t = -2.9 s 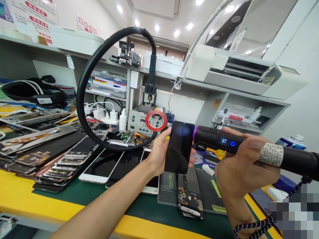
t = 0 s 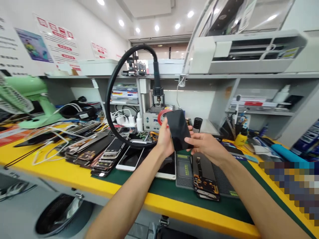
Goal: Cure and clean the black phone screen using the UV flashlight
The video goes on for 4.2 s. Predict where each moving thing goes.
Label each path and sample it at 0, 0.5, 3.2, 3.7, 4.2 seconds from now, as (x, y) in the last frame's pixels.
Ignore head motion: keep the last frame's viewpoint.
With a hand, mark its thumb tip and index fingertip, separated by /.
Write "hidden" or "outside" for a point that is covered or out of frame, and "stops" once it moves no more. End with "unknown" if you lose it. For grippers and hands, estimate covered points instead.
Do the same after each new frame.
black phone screen: (179, 130) (184, 123) (122, 214) (110, 161) (107, 159)
stack of phone screens: (111, 153) (111, 153) (110, 153) (96, 151) (92, 153)
left hand: (167, 117)/(188, 121) (179, 117)/(189, 122) (120, 140)/(118, 138) (114, 138)/(112, 137) (113, 138)/(111, 136)
right hand: (184, 139)/(185, 143) (191, 136)/(187, 135) (132, 207)/(124, 207) (111, 151)/(112, 155) (104, 150)/(107, 153)

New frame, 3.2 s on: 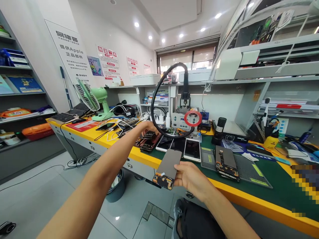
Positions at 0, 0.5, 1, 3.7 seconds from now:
black phone screen: (167, 169) (152, 143) (151, 142) hidden
stack of phone screens: (149, 139) (142, 137) (140, 137) (148, 140)
right hand: (173, 167)/(168, 166) (154, 137)/(153, 140) (150, 135)/(150, 138) (229, 143)/(231, 148)

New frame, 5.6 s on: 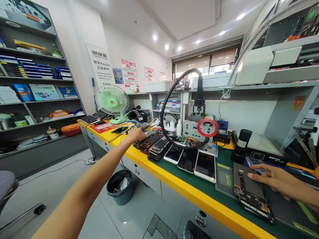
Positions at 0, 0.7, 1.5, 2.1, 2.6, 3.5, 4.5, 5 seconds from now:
black phone screen: hidden hidden hidden (145, 138) (143, 135) (177, 148) (221, 154) (249, 160)
left hand: (145, 136)/(143, 133) (156, 142)/(153, 141) unknown
right hand: (249, 172)/(251, 167) (249, 172)/(251, 167) (248, 172)/(250, 167) (248, 173)/(250, 168) (248, 172)/(251, 167) (249, 171)/(252, 167) (271, 153)/(256, 160) (269, 155)/(272, 164)

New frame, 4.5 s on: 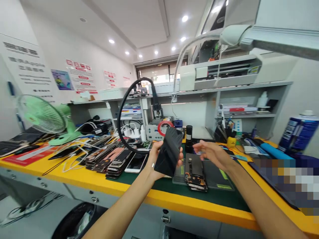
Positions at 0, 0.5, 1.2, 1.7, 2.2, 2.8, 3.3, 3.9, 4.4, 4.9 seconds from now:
black UV flashlight: (189, 137) (189, 137) (189, 137) (188, 138) (204, 123) (201, 139) (193, 159) (191, 160) (198, 155) (202, 154)
black phone screen: (169, 152) (189, 151) (166, 129) (166, 134) (170, 136) (175, 142) stops
left hand: (163, 142)/(179, 145) (184, 142)/(198, 148) (159, 124)/(171, 125) (162, 128)/(173, 130) (164, 129)/(176, 131) (170, 131)/(182, 135) (168, 130)/(182, 135) (169, 130)/(182, 134) (168, 130)/(182, 135) (168, 130)/(184, 141)
right hand: (199, 142)/(194, 149) (198, 143)/(202, 149) (198, 141)/(200, 139) (185, 142)/(187, 140) (194, 127)/(199, 127) (185, 138)/(190, 134) (181, 149)/(182, 144) (180, 150)/(182, 143) (185, 144)/(189, 140) (188, 142)/(193, 138)

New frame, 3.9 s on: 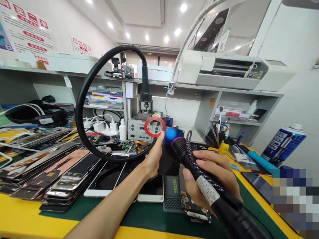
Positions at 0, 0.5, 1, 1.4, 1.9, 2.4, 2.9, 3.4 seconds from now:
black UV flashlight: hidden hidden hidden hidden hidden hidden (309, 151) (290, 153)
black phone screen: (170, 153) (171, 151) (171, 152) (168, 148) (167, 148) (169, 153) (177, 181) (185, 191)
left hand: (165, 132)/(180, 138) (163, 132)/(181, 139) (163, 132)/(184, 149) (161, 130)/(177, 135) (159, 129)/(178, 138) (165, 134)/(180, 144) (205, 161)/(187, 164) (203, 172)/(189, 165)
right hand: (187, 169)/(198, 164) (196, 161)/(212, 159) (203, 158)/(218, 156) (194, 168)/(202, 163) (191, 162)/(195, 161) (207, 135)/(206, 145) (225, 130)/(222, 134) (219, 133)/(218, 135)

